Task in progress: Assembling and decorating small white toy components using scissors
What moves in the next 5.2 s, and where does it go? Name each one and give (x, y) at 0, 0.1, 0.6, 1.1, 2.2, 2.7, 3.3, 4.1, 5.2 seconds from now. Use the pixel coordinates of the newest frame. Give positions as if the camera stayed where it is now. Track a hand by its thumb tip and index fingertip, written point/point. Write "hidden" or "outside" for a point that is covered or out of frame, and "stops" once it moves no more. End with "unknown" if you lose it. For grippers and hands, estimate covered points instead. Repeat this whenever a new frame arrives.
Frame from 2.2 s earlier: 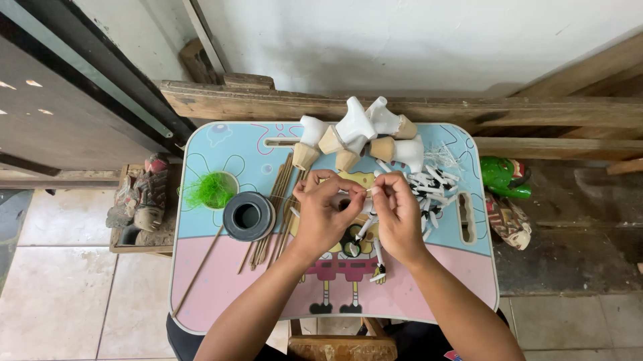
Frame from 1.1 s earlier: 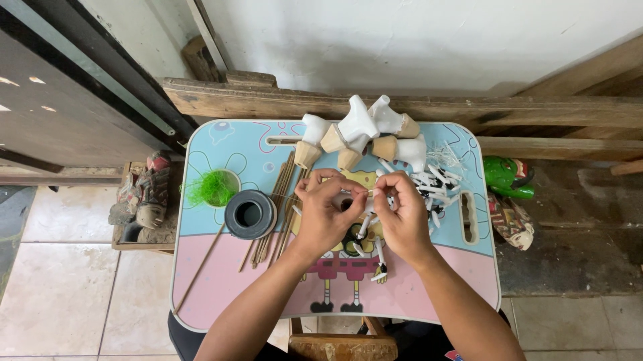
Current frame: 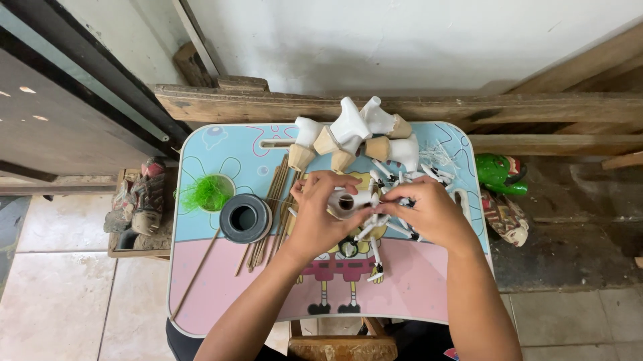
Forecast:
white puppet torso with neck hole: (346, 204) (347, 203) (351, 211) (352, 212) (348, 214) (336, 213) (322, 212) (316, 229) (314, 225)
white and black jointed puppet arm: (364, 232) (362, 233) (351, 244) (352, 242) (352, 241) (349, 233) (336, 217) (334, 234) (336, 224)
left hand: (369, 209)/(358, 185) (372, 218)/(359, 181) (381, 215)/(378, 200) (375, 205)/(371, 201) (364, 205)/(364, 204) (358, 201)/(359, 197) (343, 190)/(344, 186) (335, 200)/(338, 198) (326, 194)/(330, 190)
right hand: (376, 208)/(377, 204) (380, 208)/(382, 204) (378, 212)/(370, 211) (384, 207)/(380, 211) (382, 208)/(374, 210) (378, 204)/(370, 203) (380, 189)/(371, 190) (382, 204)/(376, 200) (353, 249)/(362, 234)

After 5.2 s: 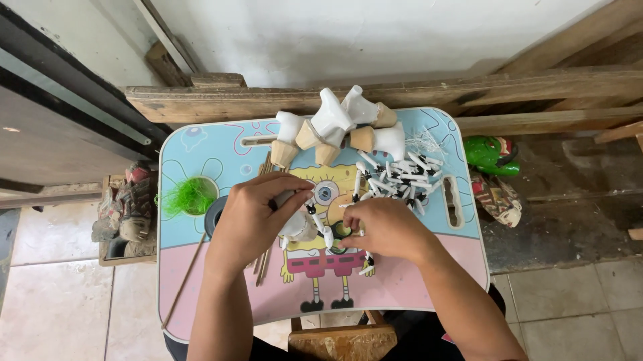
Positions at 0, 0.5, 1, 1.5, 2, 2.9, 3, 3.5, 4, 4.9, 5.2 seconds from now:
white puppet torso with neck hole: (295, 226) (294, 224) (292, 222) (288, 221) (285, 218) (277, 222) (276, 222) (279, 225) (293, 230) (314, 211) (317, 215)
white and black jointed puppet arm: (318, 224) (318, 221) (316, 219) (314, 220) (313, 216) (309, 224) (309, 223) (312, 227) (323, 233) (327, 240) (328, 248)
scissors with black and green handles: (337, 237) (337, 236) (354, 234) (372, 222) (379, 213) (359, 208) (356, 208) (347, 204) (348, 197) (353, 186) (351, 187)
left hand: (306, 193)/(311, 188) (303, 192)/(307, 186) (300, 189)/(303, 183) (296, 190)/(299, 183) (289, 187)/(291, 180) (281, 189)/(282, 183) (282, 190)/(284, 183) (286, 196)/(288, 187) (305, 205)/(308, 201) (332, 206)/(333, 198) (333, 214)/(336, 204)
right hand: (342, 245)/(351, 229) (345, 242)/(346, 228) (370, 238)/(372, 231) (397, 228)/(389, 228) (399, 219)/(377, 217) (371, 203)/(338, 219) (369, 202)/(335, 219) (357, 196)/(330, 217) (358, 194)/(327, 206) (365, 194)/(335, 197) (364, 196)/(337, 199)

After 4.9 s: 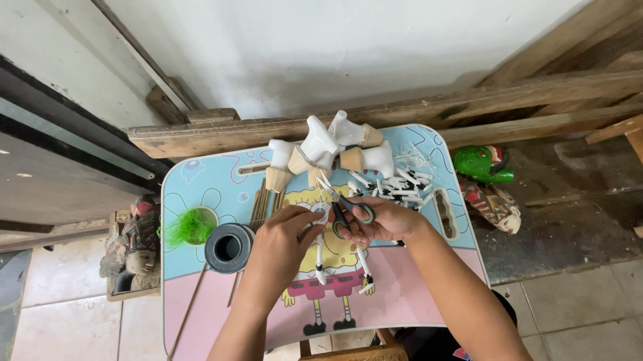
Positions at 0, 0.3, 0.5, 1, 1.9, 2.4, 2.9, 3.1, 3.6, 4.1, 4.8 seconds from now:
white puppet torso with neck hole: (305, 231) (308, 235) (309, 236) (310, 241) (294, 245) (289, 242) (296, 246) (298, 248) (300, 244) stops
white and black jointed puppet arm: (320, 259) (321, 267) (320, 270) (318, 275) (311, 259) (310, 255) (313, 260) stops
scissors with black and green handles: (342, 204) (340, 205) (342, 204) (347, 200) (345, 202) (347, 200) (345, 200) (348, 196) (369, 189) (370, 195) (372, 197)
left hand: (322, 225)/(323, 218) (324, 233)/(326, 222) (326, 233)/(325, 228) (324, 234)/(322, 228) (329, 212)/(306, 202) (317, 207)/(305, 198) (326, 212)/(316, 199) (328, 212)/(315, 199) (329, 208)/(309, 197) (335, 207)/(314, 199) (321, 204)/(302, 194)
right hand: (354, 210)/(327, 215) (354, 213)/(329, 217) (354, 211)/(329, 216) (359, 206)/(334, 212) (357, 208)/(335, 214) (359, 204)/(332, 211) (359, 205)/(332, 211) (363, 201)/(334, 207) (377, 201)/(360, 206) (373, 208)/(361, 211) (373, 207)/(363, 213)

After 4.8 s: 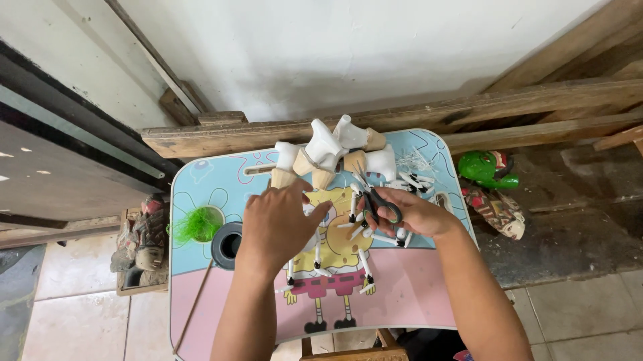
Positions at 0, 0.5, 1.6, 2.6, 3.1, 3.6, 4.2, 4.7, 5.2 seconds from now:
scissors with black and green handles: (374, 200) (370, 201) (362, 205) (370, 197) (371, 199) (363, 195) stops
thin white string: hidden hidden hidden (327, 183) (328, 181) (338, 173) (338, 179) stops
left hand: (324, 205)/(306, 195) (328, 197)/(318, 195) (326, 179)/(318, 158) (326, 175)/(327, 147) (328, 174)/(334, 152) (328, 184)/(340, 163) (341, 195)/(350, 176) (338, 196)/(342, 171) (336, 193)/(338, 167)
right hand: (375, 209)/(365, 214) (370, 213)/(362, 217) (363, 215)/(355, 217) (388, 197)/(357, 209) (396, 188)/(361, 215) (387, 190)/(350, 211) (383, 193)/(350, 206) (384, 191)/(350, 204) (389, 187)/(353, 206)

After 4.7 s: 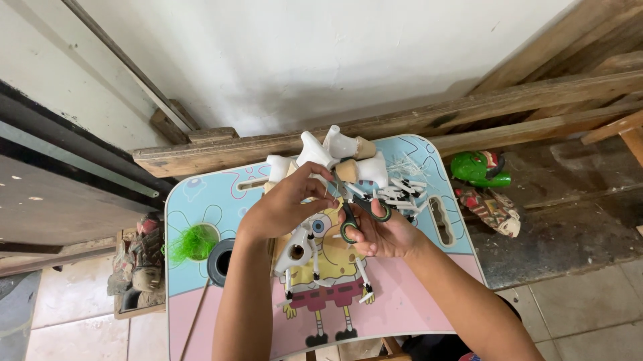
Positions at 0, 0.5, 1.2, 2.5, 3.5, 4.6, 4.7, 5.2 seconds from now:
scissors with black and green handles: (353, 204) (355, 202) (359, 195) (355, 199) (355, 197) (363, 192) (361, 194) (356, 213)
thin white string: (331, 190) (331, 188) (335, 187) (331, 187) (334, 187) (336, 191) (333, 188) (327, 172)
left hand: (328, 207)/(331, 182) (327, 204)/(327, 179) (326, 205)/(328, 184) (324, 204)/(328, 191) (326, 205)/(326, 184) (322, 206)/(324, 188) (325, 204)/(320, 184) (323, 188)/(311, 166)
right hand: (375, 199)/(342, 214) (379, 195)/(345, 215) (391, 187)/(350, 211) (385, 190)/(344, 216) (381, 191)/(347, 208) (391, 187)/(358, 206) (390, 187)/(353, 206) (352, 228)/(355, 209)

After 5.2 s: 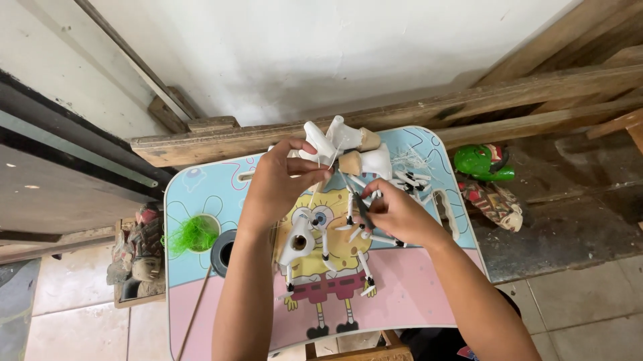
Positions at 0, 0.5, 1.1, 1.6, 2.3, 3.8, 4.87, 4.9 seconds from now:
white puppet torso with neck hole: (298, 241) (298, 241) (298, 241) (298, 241) (298, 241) (300, 204) stops
white and black jointed puppet arm: (325, 248) (325, 248) (325, 248) (325, 248) (325, 248) (312, 232) (305, 237) (307, 236)
scissors with black and green handles: (361, 206) (349, 238) (343, 239) stops
thin white string: (332, 163) (341, 157) (335, 150) (337, 152) (322, 186) (337, 183) (326, 198) (326, 198)
left hand: (328, 179)/(316, 157) (331, 176)/(317, 156) (326, 177)/(318, 159) (327, 176)/(322, 159) (325, 177)/(307, 157) (293, 219)/(304, 195) stops
right hand: (355, 220)/(359, 202) (353, 248)/(360, 234) (358, 248)/(360, 249) (339, 221)/(339, 216) (316, 209)/(315, 205) (327, 199)/(333, 185) (325, 201)/(324, 200) (326, 202)/(325, 201)

